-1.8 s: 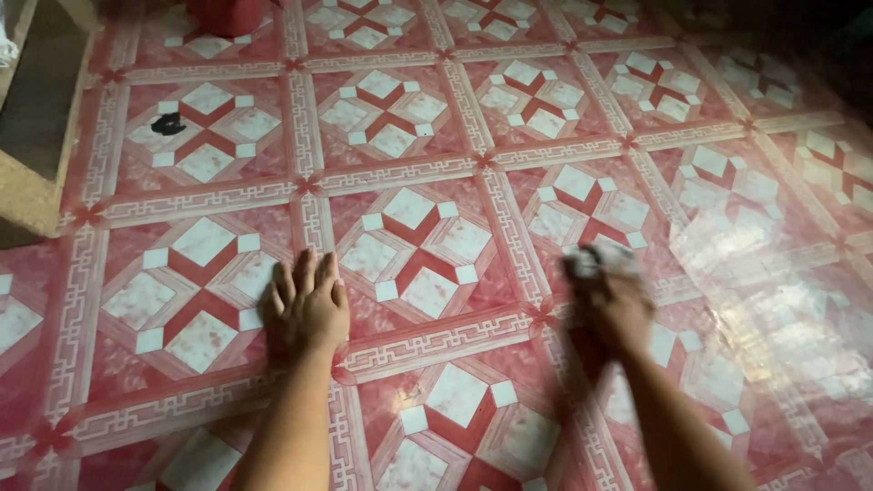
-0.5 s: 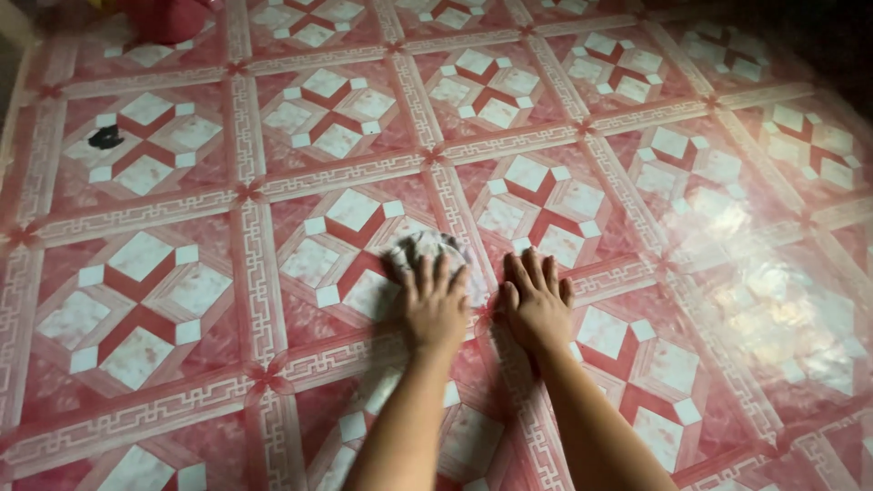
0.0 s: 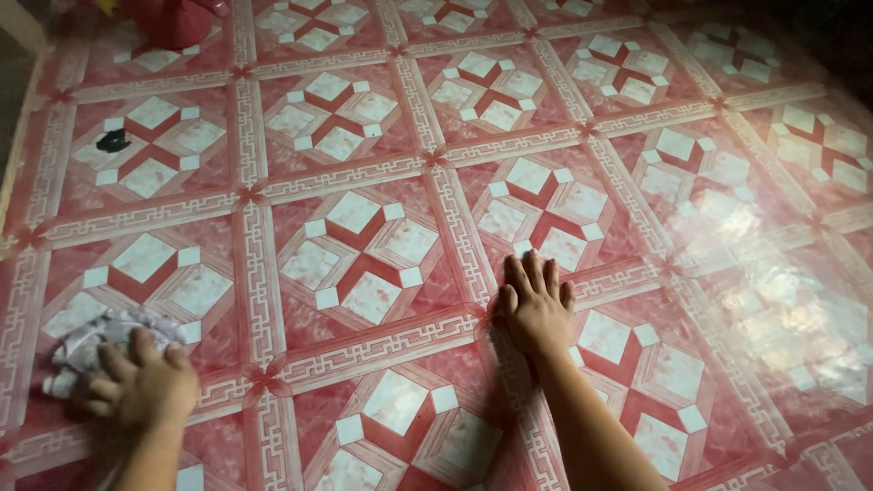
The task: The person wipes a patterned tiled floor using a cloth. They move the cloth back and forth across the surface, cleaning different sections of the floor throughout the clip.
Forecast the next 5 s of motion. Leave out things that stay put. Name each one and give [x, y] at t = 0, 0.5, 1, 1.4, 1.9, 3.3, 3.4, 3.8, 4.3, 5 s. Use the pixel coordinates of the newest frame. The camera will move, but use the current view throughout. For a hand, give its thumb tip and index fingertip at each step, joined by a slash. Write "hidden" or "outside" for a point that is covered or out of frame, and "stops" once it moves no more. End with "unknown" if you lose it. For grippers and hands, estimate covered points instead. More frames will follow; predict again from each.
crumpled gray cloth: [115, 349] [431, 273] [120, 350] [419, 267] [249, 322] [211, 334] [221, 332] [488, 293] [474, 286] [639, 295]
left hand: [169, 339]/[138, 327] [462, 311]/[463, 281] [167, 346]/[147, 327] [458, 307]/[457, 278] [291, 355]/[282, 320] [251, 354]/[234, 324] [265, 335]/[244, 312] [491, 295]/[491, 264] [414, 292]/[402, 263] [413, 291]/[403, 264]
right hand: [506, 287]/[513, 256] [506, 286]/[513, 257] [505, 287]/[511, 257] [505, 286]/[511, 256] [507, 285]/[510, 256] [560, 307]/[566, 276] [561, 307]/[566, 275] [562, 308]/[566, 278] [488, 301]/[500, 264] [601, 308]/[630, 291]

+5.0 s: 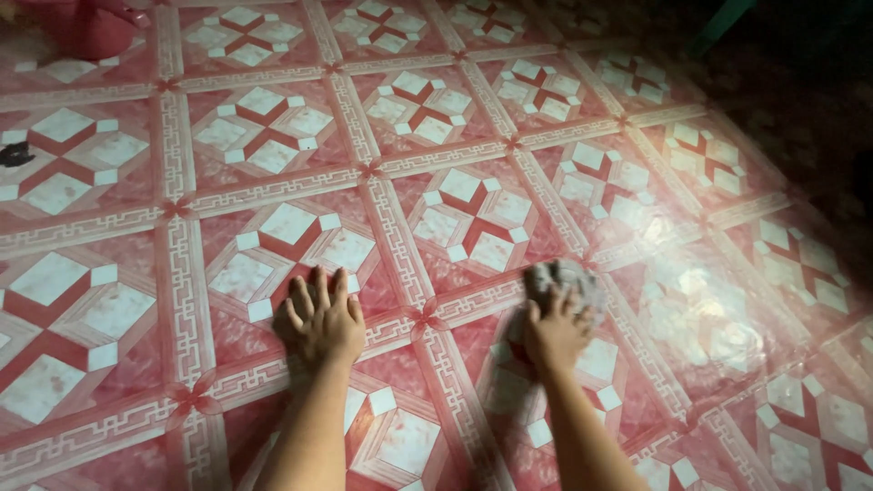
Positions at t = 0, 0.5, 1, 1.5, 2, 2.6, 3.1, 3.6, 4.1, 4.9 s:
crumpled gray cloth: [563, 291] [469, 291] [540, 297] [427, 316] [422, 300] [136, 358] [453, 304] [243, 308] [466, 307] [494, 323]
left hand: [352, 297]/[341, 271] [352, 299]/[341, 273] [351, 297]/[341, 271] [352, 296]/[343, 270] [485, 321]/[466, 290] [189, 360]/[157, 334] [485, 334]/[487, 311] [294, 316]/[279, 292] [492, 346]/[502, 319] [542, 368]/[542, 332]
right hand: [531, 304]/[556, 287] [464, 332]/[466, 301] [505, 311]/[529, 289] [575, 344]/[582, 315] [578, 343]/[584, 313] stops

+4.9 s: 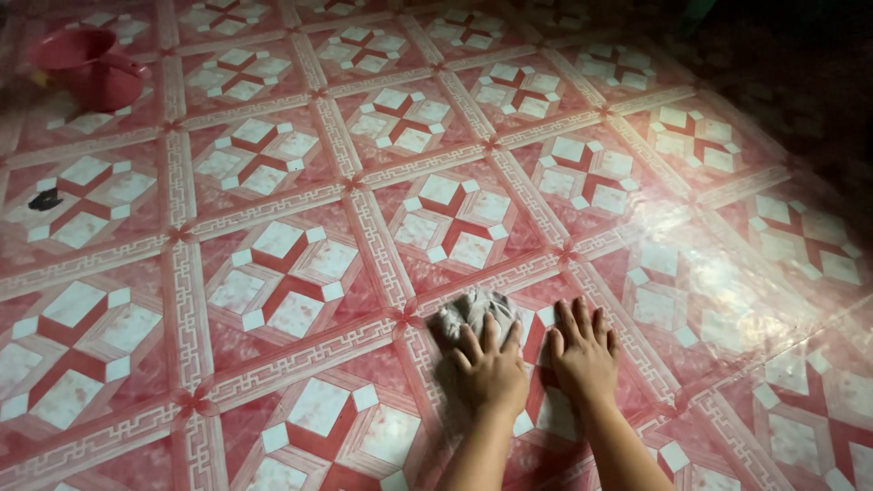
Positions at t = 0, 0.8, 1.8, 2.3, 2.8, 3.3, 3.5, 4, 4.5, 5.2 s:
crumpled gray cloth: [475, 319] [325, 315] [465, 311] [617, 336] [416, 328] [552, 328] [409, 339] [596, 321] [396, 339] [458, 315]
left hand: [520, 359]/[519, 324] [378, 333]/[365, 295] [331, 336]/[324, 303] [330, 331]/[321, 299] [331, 335]/[321, 302] stops
right hand: [553, 330]/[562, 300] [553, 330]/[563, 300] [421, 318]/[427, 298] [574, 317]/[590, 300] [372, 362]/[370, 329] [519, 314]/[525, 300] [363, 359]/[363, 326] [568, 317]/[577, 301] [366, 363]/[358, 324] [424, 318]/[436, 296]

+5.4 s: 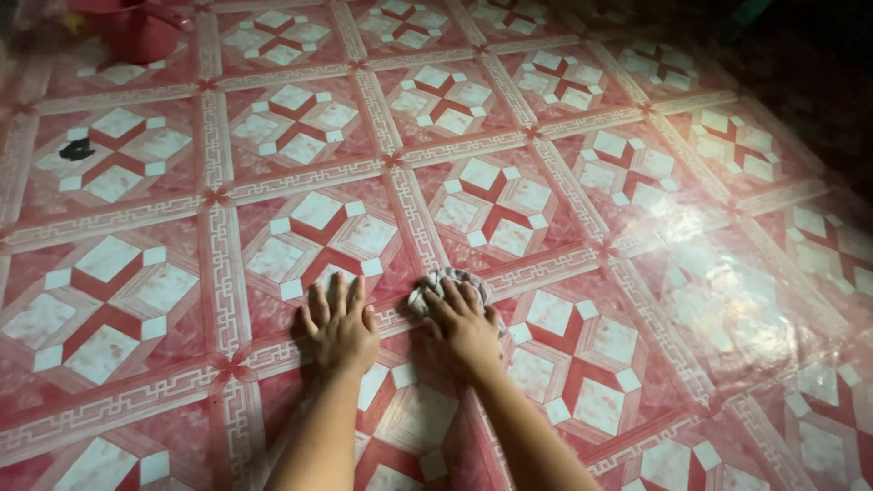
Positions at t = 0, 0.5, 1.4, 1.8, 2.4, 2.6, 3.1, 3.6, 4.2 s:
crumpled gray cloth: [453, 301] [600, 310] [740, 360] [459, 277] [668, 293] [567, 278] [424, 305] [422, 292] [121, 416]
left hand: [368, 308]/[359, 278] [367, 309]/[359, 279] [371, 307]/[362, 273] [370, 307]/[360, 278] [370, 305]/[360, 276] [369, 305]/[359, 276] [382, 303]/[358, 275] [457, 311]/[444, 282] [172, 397]/[130, 387]
right hand: [426, 324]/[424, 292] [569, 298]/[585, 282] [708, 334]/[729, 330] [435, 297]/[435, 262] [639, 276]/[656, 268] [541, 268]/[562, 263] [528, 311]/[534, 283] stops

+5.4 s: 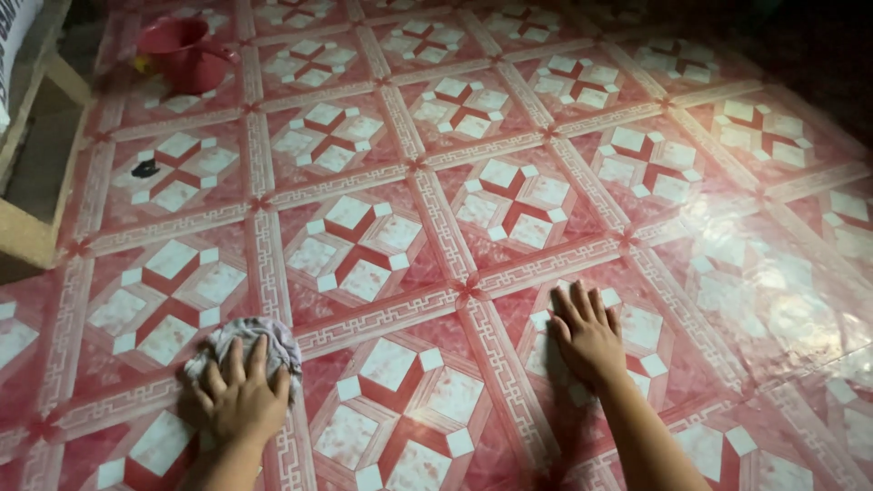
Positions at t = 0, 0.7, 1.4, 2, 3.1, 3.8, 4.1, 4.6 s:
crumpled gray cloth: [248, 357] [472, 324] [266, 353] [422, 287] [439, 286] [529, 254] [667, 285] [437, 248]
left hand: [284, 368]/[262, 337] [514, 352]/[499, 315] [318, 352]/[290, 324] [446, 309]/[438, 280] [380, 291]/[369, 270] stops
right hand: [554, 317]/[557, 286] [561, 316]/[565, 288] [558, 318]/[565, 288] [558, 320]/[564, 290] [557, 318]/[561, 289] [520, 273]/[522, 242] [633, 280]/[656, 267] [420, 273]/[417, 243]

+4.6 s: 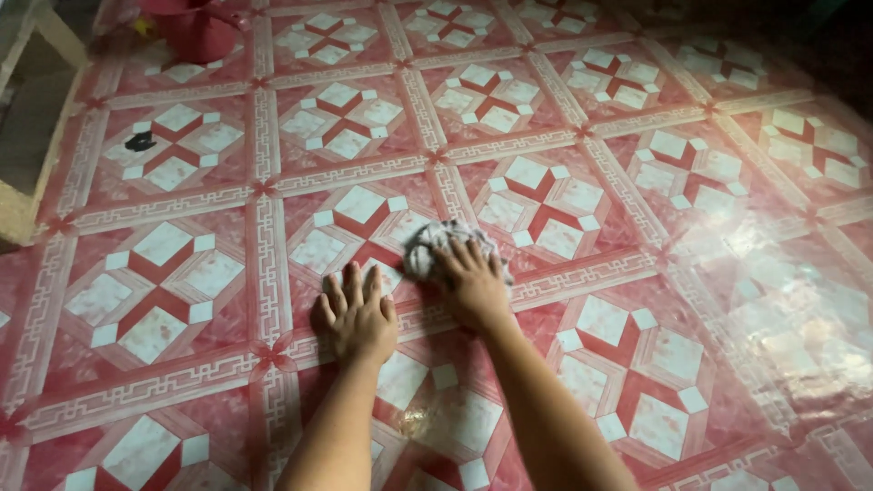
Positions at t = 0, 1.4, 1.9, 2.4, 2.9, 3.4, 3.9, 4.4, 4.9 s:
crumpled gray cloth: [454, 255] [639, 326] [605, 306] [536, 305] [743, 346] [467, 299] [475, 313] [221, 338] [485, 324]
left hand: [385, 298]/[375, 271] [387, 297]/[375, 272] [387, 297]/[375, 273] [389, 298]/[375, 272] [391, 299]/[378, 272] [396, 300]/[391, 276] [450, 285]/[438, 284] [239, 339]/[229, 311] [515, 357]/[517, 322]
right hand: [435, 283]/[434, 249] [609, 326]/[630, 302] [595, 336]/[599, 292] [508, 322]/[518, 295] [726, 348]/[737, 329] [444, 321]/[446, 288] [543, 327]/[548, 294] stops

